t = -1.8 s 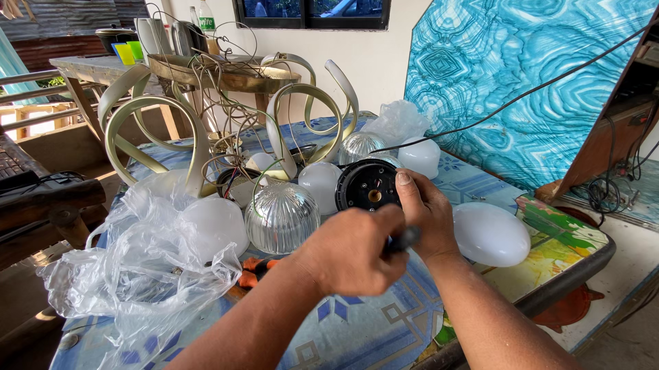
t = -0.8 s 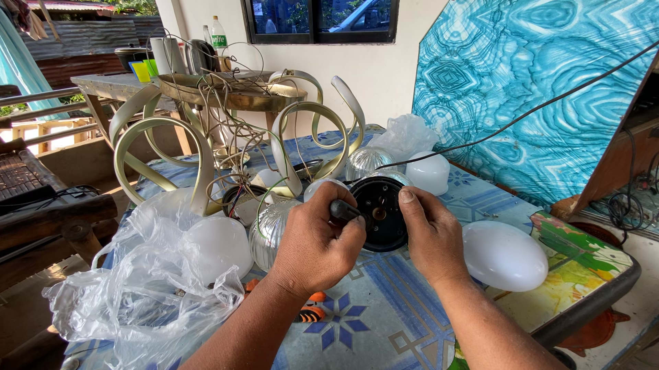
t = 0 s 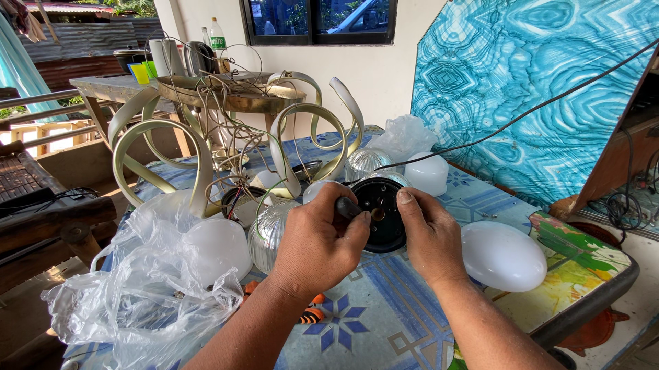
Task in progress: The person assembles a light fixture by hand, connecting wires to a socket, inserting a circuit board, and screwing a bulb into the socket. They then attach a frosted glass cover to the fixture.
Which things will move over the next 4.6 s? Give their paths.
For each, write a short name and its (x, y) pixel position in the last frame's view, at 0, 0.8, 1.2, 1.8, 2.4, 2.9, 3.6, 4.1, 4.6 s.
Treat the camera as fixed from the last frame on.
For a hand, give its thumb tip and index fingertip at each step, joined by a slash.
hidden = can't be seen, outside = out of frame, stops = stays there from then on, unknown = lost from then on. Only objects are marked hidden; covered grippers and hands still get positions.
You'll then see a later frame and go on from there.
black-handled screwdriver: (348, 209) (347, 206) (366, 223) (353, 216) (349, 207) (353, 206) hidden hidden (337, 209)
left hand: (362, 220)/(352, 212) (374, 201)/(362, 211) (385, 227)/(360, 219) (381, 211)/(355, 218) (373, 200)/(351, 207) (365, 208)/(349, 201) (372, 202)/(349, 202) (364, 211)/(346, 197) (361, 195)/(341, 189)

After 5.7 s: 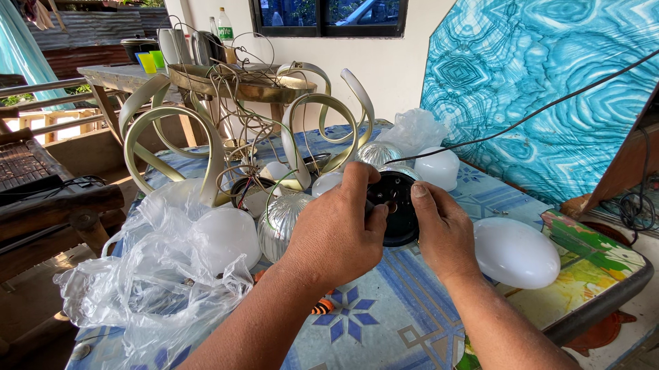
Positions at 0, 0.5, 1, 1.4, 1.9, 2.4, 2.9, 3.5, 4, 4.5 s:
black-handled screwdriver: (369, 209) (361, 205) (370, 205) hidden hidden hidden (354, 194) (356, 199) (364, 201) hidden
left hand: (384, 209)/(369, 179) (375, 206)/(359, 170) (391, 208)/(371, 167) (384, 203)/(370, 173) (384, 207)/(369, 177) (397, 208)/(373, 186) (383, 199)/(357, 192) (387, 198)/(363, 203) (387, 208)/(370, 201) (384, 230)/(375, 215)
right hand: (420, 189)/(416, 187) (421, 190)/(416, 187) (421, 189)/(416, 187) (419, 189)/(415, 186) (421, 190)/(416, 187) (415, 192)/(415, 185) (417, 195)/(410, 193) (410, 197)/(406, 191) (411, 201)/(408, 191) (408, 203)/(423, 185)

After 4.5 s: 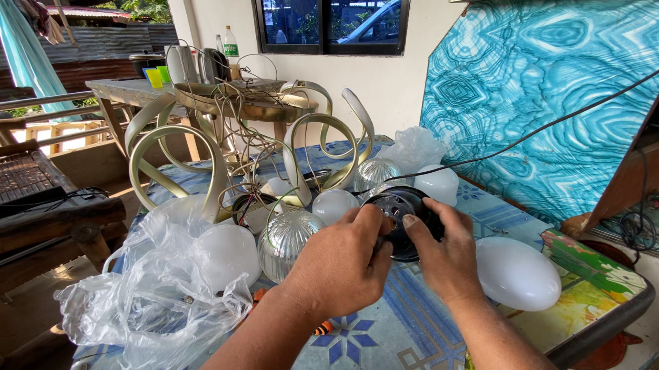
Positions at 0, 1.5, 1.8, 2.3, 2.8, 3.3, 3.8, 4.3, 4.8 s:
black plastic lamp housing: (403, 221) (396, 236) (382, 241) (384, 244) (383, 256) (375, 264) stops
black-handled screwdriver: hidden (357, 229) (340, 190) (346, 212) (342, 217) (347, 211) (351, 214) (350, 213) (345, 198)
black cap with metal screw base: hidden hidden hidden hidden (446, 223) (446, 223) (434, 229) (432, 220) (433, 168)
round green circuit board: hidden hidden hidden hidden hidden (435, 256) (435, 256) (435, 256) (444, 232)
left hand: (385, 249)/(377, 233) (379, 232)/(364, 228) (351, 187)/(348, 180) (361, 212)/(358, 206) (358, 216)/(354, 210) (353, 219)/(348, 207) (356, 223)/(350, 206) (355, 221)/(350, 206) (349, 213)/(352, 204)
right hand: (411, 219)/(425, 201) (421, 216)/(415, 206) (418, 221)/(403, 210) (420, 218)/(399, 220) (416, 212)/(391, 235) (432, 201)/(423, 208) (432, 223)/(443, 205) (437, 219)/(440, 208) (447, 179)/(447, 169)

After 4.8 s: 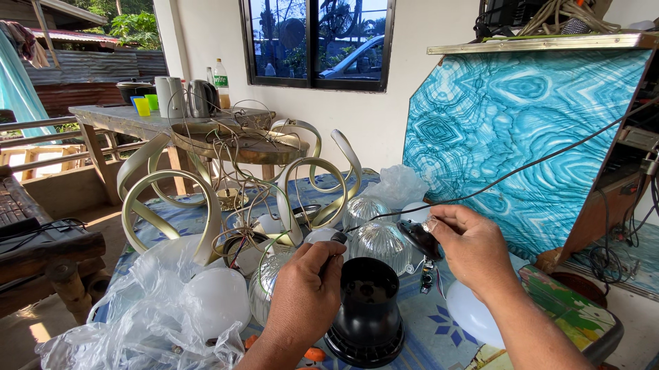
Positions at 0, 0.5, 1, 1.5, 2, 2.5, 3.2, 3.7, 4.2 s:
black-handled screwdriver: (336, 244) (327, 236) (321, 223) (318, 230) (312, 225) (302, 222) (303, 245) (299, 223) (336, 228)
black cap with metal screw base: (420, 237) (395, 227) (362, 254) (350, 245) (341, 233) (325, 224) (335, 253) (330, 264) (308, 279)
round green circuit board: (428, 276) (416, 268) (405, 266) (395, 265) (370, 254) (378, 243) (387, 273) (398, 268) (368, 254)
left hand: (339, 259)/(342, 250) (353, 261)/(337, 236) (354, 276)/(333, 225) (335, 258)/(329, 237) (325, 245)/(321, 236) (315, 240)/(313, 230) (320, 246)/(310, 248) (316, 242)/(306, 236) (370, 277)/(346, 244)
right hand: (430, 224)/(429, 214) (412, 212)/(410, 200) (372, 238)/(372, 221) (400, 234)/(388, 230) (386, 267)/(378, 254) (396, 243)/(392, 233) (401, 255)/(389, 254) (411, 245)/(400, 248) (374, 230)/(371, 236)

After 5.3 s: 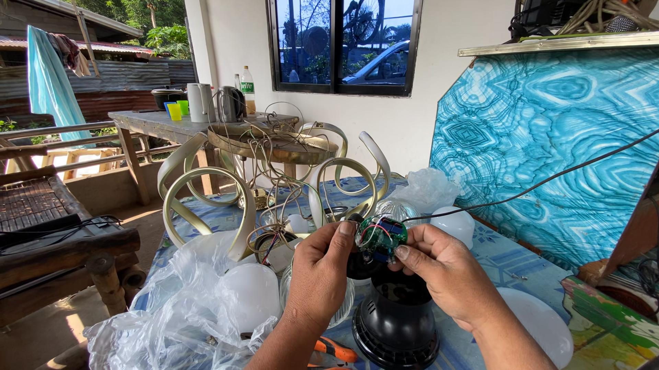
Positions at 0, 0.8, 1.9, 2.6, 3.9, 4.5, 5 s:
black-handled screwdriver: (350, 222) (340, 225) (342, 237) (340, 228) (366, 220) (386, 222) (368, 221)
black cap with metal screw base: (360, 260) (384, 242) (377, 239) (381, 253) (372, 250) (378, 245) (383, 240)
round green circuit board: (382, 237) (425, 227) (418, 221) (409, 247) (403, 245) (406, 262) (405, 261)
left hand: (350, 222)/(361, 240) (355, 238)/(351, 235) (363, 234)/(356, 237) (362, 237)/(352, 226) (383, 249)/(377, 239) (397, 258)/(393, 245) (384, 253)/(378, 248)
right hand: (400, 249)/(392, 245) (444, 240)/(428, 233) (436, 230)/(425, 223) (432, 255)/(419, 245) (420, 251)/(413, 236) (414, 253)/(405, 247) (417, 249)/(411, 243)

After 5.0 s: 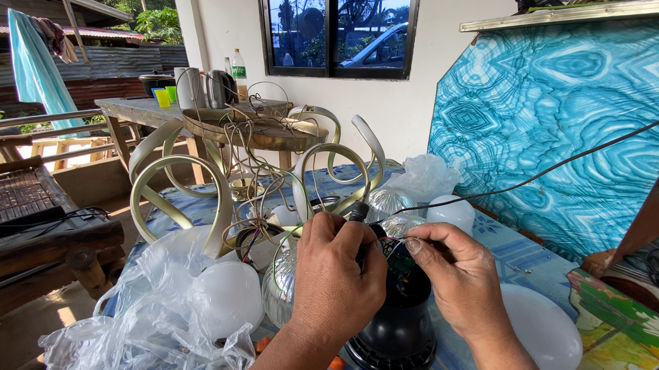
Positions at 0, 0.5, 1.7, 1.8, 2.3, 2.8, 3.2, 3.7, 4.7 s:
black-handled screwdriver: (357, 214) (368, 216) (369, 213) (368, 213) (366, 214) (369, 213) (373, 213) stops
black cap with metal screw base: (375, 235) (384, 237) (387, 234) (388, 234) (389, 236) (392, 236) stops
left hand: (374, 251)/(368, 245) (386, 253)/(378, 251) (384, 244)/(379, 243) (383, 244)/(378, 243) (380, 242)/(377, 243) (382, 241)/(377, 240) (383, 244)/(380, 243) stops
right hand: (412, 245)/(406, 238) (404, 250)/(402, 239) (408, 249)/(402, 240) (406, 251)/(401, 240) (413, 248)/(406, 247) (408, 246)/(400, 240) (402, 254)/(401, 236) (406, 250)/(401, 244) (408, 246)/(401, 249)

